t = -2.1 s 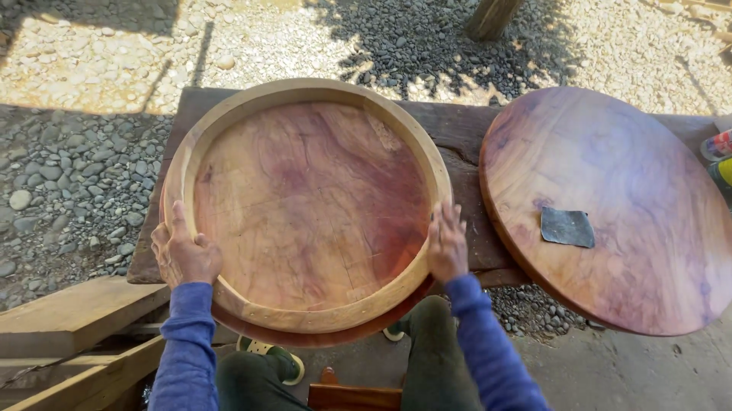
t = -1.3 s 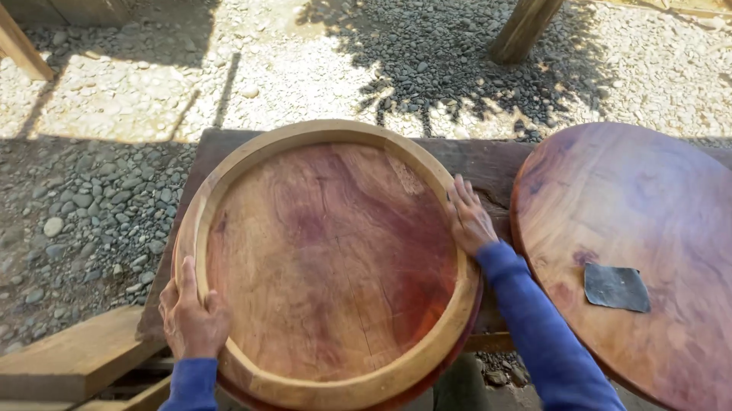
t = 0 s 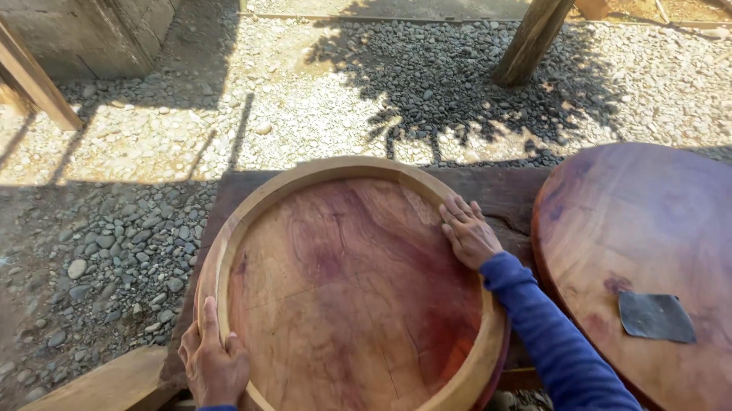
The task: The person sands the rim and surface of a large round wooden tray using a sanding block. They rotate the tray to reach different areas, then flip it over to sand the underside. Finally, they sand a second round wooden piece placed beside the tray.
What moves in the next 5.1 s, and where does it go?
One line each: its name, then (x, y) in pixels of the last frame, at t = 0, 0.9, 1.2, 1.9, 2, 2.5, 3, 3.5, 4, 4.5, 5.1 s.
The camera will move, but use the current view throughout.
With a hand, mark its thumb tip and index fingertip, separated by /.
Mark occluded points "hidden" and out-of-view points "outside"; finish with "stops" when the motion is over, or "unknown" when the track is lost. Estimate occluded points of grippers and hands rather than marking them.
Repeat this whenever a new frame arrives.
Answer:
round wooden tray with raised rim: (352, 295) (355, 309) (339, 308) (346, 295) (346, 300) (344, 292) (342, 296) (358, 295) (350, 299) (339, 302) (339, 302)
small folded sandpaper piece: hidden (464, 340) (470, 328) (481, 305) (483, 303) (480, 289) (479, 277) (476, 299) (473, 324) (469, 352) (471, 355)
left hand: (234, 337)/(206, 299) outside outside (345, 376)/(333, 377) (343, 379)/(332, 378) (336, 385)/(324, 380) (331, 389)/(320, 382) (337, 394)/(329, 386) (336, 389)/(329, 382) (331, 387)/(326, 383) (333, 382)/(326, 378)
right hand: (447, 228)/(443, 207) (473, 345)/(457, 331) (433, 368)/(424, 348) (494, 289)/(493, 275) (482, 310)/(484, 291) (480, 272)/(472, 250) (487, 267)/(471, 256) (486, 267)/(477, 248) (482, 325)/(483, 297) (468, 370)/(470, 339) (480, 321)/(484, 292)

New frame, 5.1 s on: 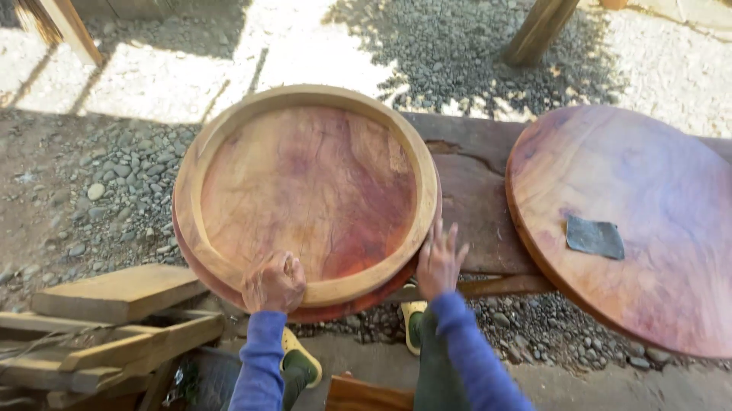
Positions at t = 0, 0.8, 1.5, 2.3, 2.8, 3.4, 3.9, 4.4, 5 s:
round wooden tray with raised rim: (307, 200) (309, 200) (310, 203) hidden hidden (321, 218) (316, 207) (313, 204) (314, 195)
right hand: (429, 237)/(435, 214) (414, 272)/(421, 252) (434, 236)/(433, 215) (445, 195)/(435, 180) (438, 175)/(426, 165) (441, 191)/(433, 179) (421, 184)/(421, 169) (426, 193)/(429, 178) (442, 213)/(444, 198)

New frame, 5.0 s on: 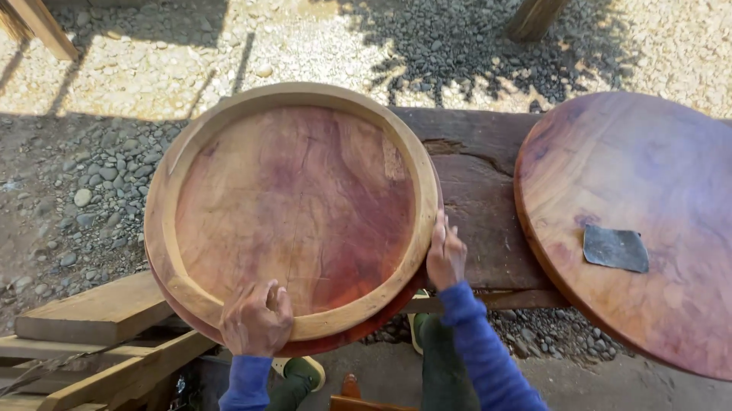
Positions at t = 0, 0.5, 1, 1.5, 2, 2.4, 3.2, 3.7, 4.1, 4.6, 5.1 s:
round wooden tray with raised rim: (294, 217) (305, 225) (295, 231) (294, 230) (302, 236) (292, 225) (321, 229) (375, 253) (327, 218) (311, 211) (308, 211)
left hand: (281, 292)/(276, 286) (286, 292)/(280, 286) (285, 297)/(279, 293) (283, 293)/(278, 287) (285, 322)/(278, 309) (288, 292)/(282, 285) (322, 282)/(319, 281) (480, 344)/(478, 324) (422, 291)/(427, 270) (443, 240)/(441, 221) (448, 214)/(440, 203)
right hand: (439, 228)/(442, 210) (437, 235)/(444, 216) (432, 255)/(441, 232) (432, 217)/(434, 199) (406, 146)/(404, 139) (430, 217)/(430, 196) (468, 339)/(449, 331) (479, 338)/(467, 335) (575, 252)/(590, 237) (538, 265)/(580, 225) (538, 264)/(580, 223)

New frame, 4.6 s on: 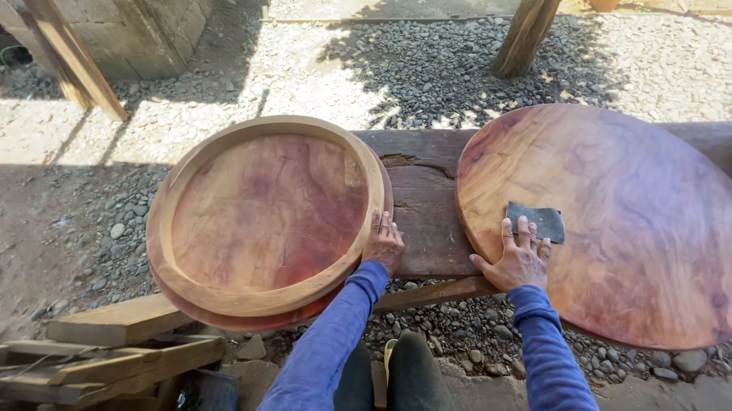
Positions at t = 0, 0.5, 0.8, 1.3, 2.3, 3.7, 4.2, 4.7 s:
round wooden tray with raised rim: (270, 220) (267, 221) (265, 221) (269, 224) (263, 222) stops
small folded sandpaper piece: hidden hidden (381, 263) hidden hidden hidden (306, 291) (323, 269)
left hand: (392, 243)/(390, 226) (394, 219)/(389, 210) (377, 260)/(379, 246) (370, 280)/(371, 268) (389, 267)/(389, 248) (340, 290)/(343, 271) (333, 299)/(335, 278) (337, 287)/(337, 266)

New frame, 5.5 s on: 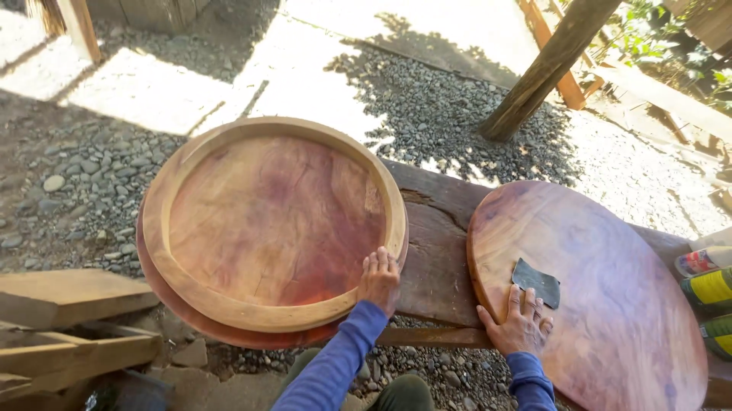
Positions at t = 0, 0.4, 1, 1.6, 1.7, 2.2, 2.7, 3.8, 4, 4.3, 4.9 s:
round wooden tray with raised rim: (272, 228) (270, 233) (281, 240) (278, 228) (279, 228) (277, 226) (279, 231) (267, 209) (265, 205) (270, 211) (271, 212)
small folded sandpaper piece: hidden hidden hidden hidden hidden hidden hidden hidden (311, 294) (341, 284) (320, 295)
left hand: (386, 275)/(386, 253) (370, 292)/(375, 272) (306, 326)/(305, 309) (239, 295)/(237, 282) (225, 279)/(222, 266) (244, 303)/(240, 288) (298, 330)/(297, 316) (315, 290)/(316, 294) (311, 300)/(313, 302) (329, 294)/(335, 287) (305, 305)/(314, 285)
right hand: (479, 309)/(517, 285) (476, 311)/(514, 286) (435, 308)/(458, 284) (267, 326)/(279, 294) (264, 326)/(281, 296) (269, 328)/(288, 300) (323, 327)/(327, 290) (372, 241)/(388, 213) (372, 242)/(393, 213) (375, 242)/(394, 211) (378, 240)/(395, 212)

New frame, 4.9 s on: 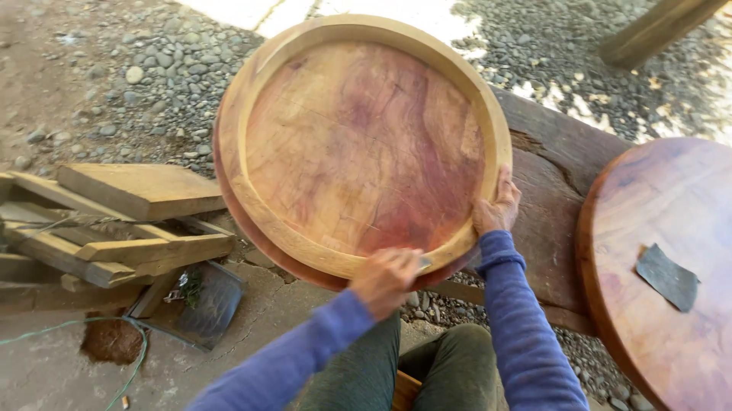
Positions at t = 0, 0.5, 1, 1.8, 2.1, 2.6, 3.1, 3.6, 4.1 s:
small folded sandpaper piece: (421, 264) (441, 256) (449, 257) (386, 276) (460, 249) (467, 248) (462, 252) (464, 246) (477, 252)
left hand: (403, 273)/(414, 252) (418, 267)/(430, 246) (430, 270)/(437, 255) (380, 282)/(393, 268) (444, 266)/(447, 253) (445, 267)/(454, 244) (443, 271)/(450, 255) (449, 267)/(454, 250) (469, 259)/(460, 260)

